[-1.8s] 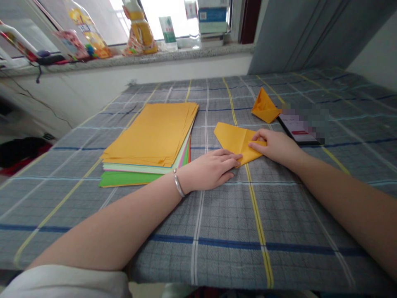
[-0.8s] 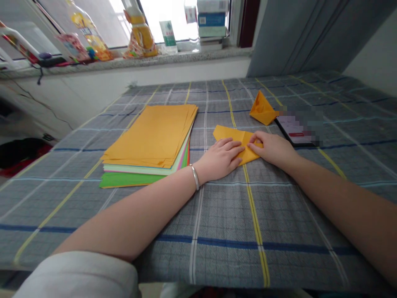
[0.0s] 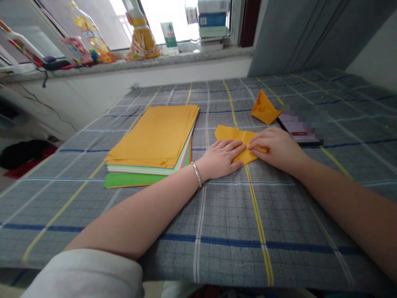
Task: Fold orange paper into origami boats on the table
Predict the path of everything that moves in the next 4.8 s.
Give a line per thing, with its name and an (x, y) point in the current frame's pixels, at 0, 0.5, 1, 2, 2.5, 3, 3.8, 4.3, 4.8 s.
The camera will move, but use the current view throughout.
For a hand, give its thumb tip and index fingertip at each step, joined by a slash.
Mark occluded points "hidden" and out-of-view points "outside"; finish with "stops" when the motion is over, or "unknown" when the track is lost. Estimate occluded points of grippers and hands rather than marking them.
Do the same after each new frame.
left hand: (244, 163)/(245, 146) (245, 164)/(246, 147) (244, 164)/(247, 146) (243, 164)/(247, 144) (243, 164)/(248, 147) (242, 165)/(247, 148) (233, 162)/(243, 145) (245, 164)/(241, 159) (246, 157)/(242, 158)
right hand: (251, 149)/(249, 151) (255, 166)/(242, 167) (256, 166)/(241, 168) (262, 164)/(255, 165) (269, 157)/(268, 162) unknown

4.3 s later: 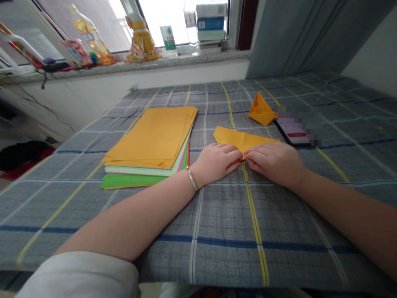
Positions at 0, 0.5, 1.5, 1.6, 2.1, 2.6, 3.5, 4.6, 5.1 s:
orange paper sheet with triangular folds: (244, 143) (243, 143) (238, 135) (238, 135) (241, 141) (240, 142) (240, 141) (239, 144) (244, 148)
left hand: (241, 164)/(238, 160) (243, 157)/(239, 159) (222, 141)/(224, 143) (224, 140)/(225, 142) (236, 150)/(235, 152) (237, 154)/(234, 156) (218, 150)/(218, 152) (220, 151)/(220, 147) (226, 157)/(233, 154)
right hand: (248, 160)/(248, 160) (252, 154)/(250, 156) (271, 141)/(265, 138) (269, 142)/(264, 136) (251, 154)/(250, 155) (249, 155)/(248, 159) (254, 154)/(250, 158) (249, 161)/(249, 159) (261, 147)/(257, 136)

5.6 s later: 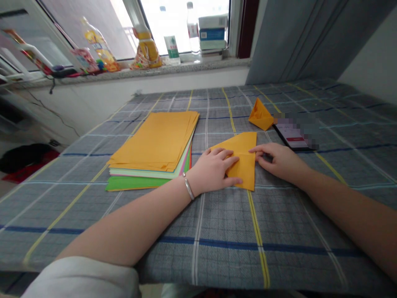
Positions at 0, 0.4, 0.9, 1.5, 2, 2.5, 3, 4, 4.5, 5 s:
left hand: (241, 181)/(239, 159) (240, 188)/(245, 166) (229, 175)/(242, 161) (235, 176)/(235, 158) (234, 172)/(234, 157) (234, 174)/(233, 156) (237, 174)/(237, 158) (237, 174)/(238, 161) (229, 160)/(228, 161) (232, 165)/(231, 167)
right hand: (258, 156)/(249, 154) (260, 152)/(253, 148) (256, 160)/(252, 160) (249, 171)/(242, 158) (251, 173)/(245, 161) (255, 168)/(249, 164) (255, 166)/(241, 162) (265, 164)/(262, 167) (269, 156)/(265, 156) (250, 167)/(243, 166)

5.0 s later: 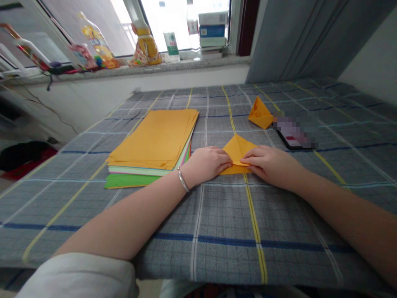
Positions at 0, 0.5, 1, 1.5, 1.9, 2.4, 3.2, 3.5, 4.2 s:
left hand: (231, 164)/(230, 165) (223, 154)/(216, 159) (221, 153)/(216, 157) (216, 151)/(211, 154) (214, 153)/(213, 151) (238, 175)/(247, 158) (239, 180)/(247, 157) (241, 180)/(244, 155) (238, 181)/(243, 160)
right hand: (249, 165)/(242, 164) (259, 152)/(262, 156) (256, 149)/(260, 151) (254, 148)/(261, 154) (253, 150)/(259, 154) (253, 149)/(261, 153) (265, 146)/(264, 146) (252, 164)/(246, 166) (254, 165)/(241, 164)

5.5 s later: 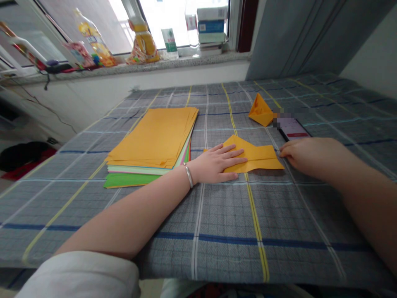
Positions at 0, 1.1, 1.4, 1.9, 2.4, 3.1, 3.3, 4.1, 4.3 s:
left hand: (238, 177)/(247, 160) (212, 165)/(216, 164) (203, 162)/(199, 166) (233, 167)/(239, 161) (232, 168)/(239, 161) (230, 167)/(237, 161) (221, 164)/(226, 164) (204, 161)/(202, 165) (203, 158)/(201, 162)
right hand: (283, 150)/(281, 156) (253, 164)/(246, 163) (252, 162)/(247, 163) (250, 162)/(239, 161) (263, 159)/(252, 162) (275, 155)/(274, 164) (279, 156)/(276, 164) stops

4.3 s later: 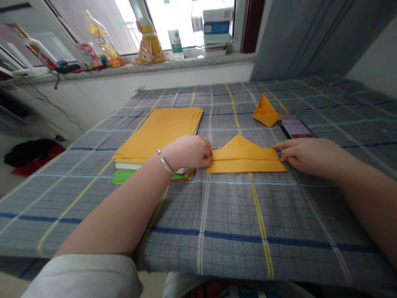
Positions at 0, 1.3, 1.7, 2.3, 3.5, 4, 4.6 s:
orange paper sheet with triangular folds: (243, 156) (253, 138) (250, 140) (259, 141) (250, 131) (245, 155) (246, 158)
left hand: (207, 158)/(205, 161) (240, 164)/(253, 147) (248, 163)/(254, 150) (225, 150)/(227, 158) (217, 133)/(219, 130) (214, 146)/(219, 140) (217, 153)/(220, 150)

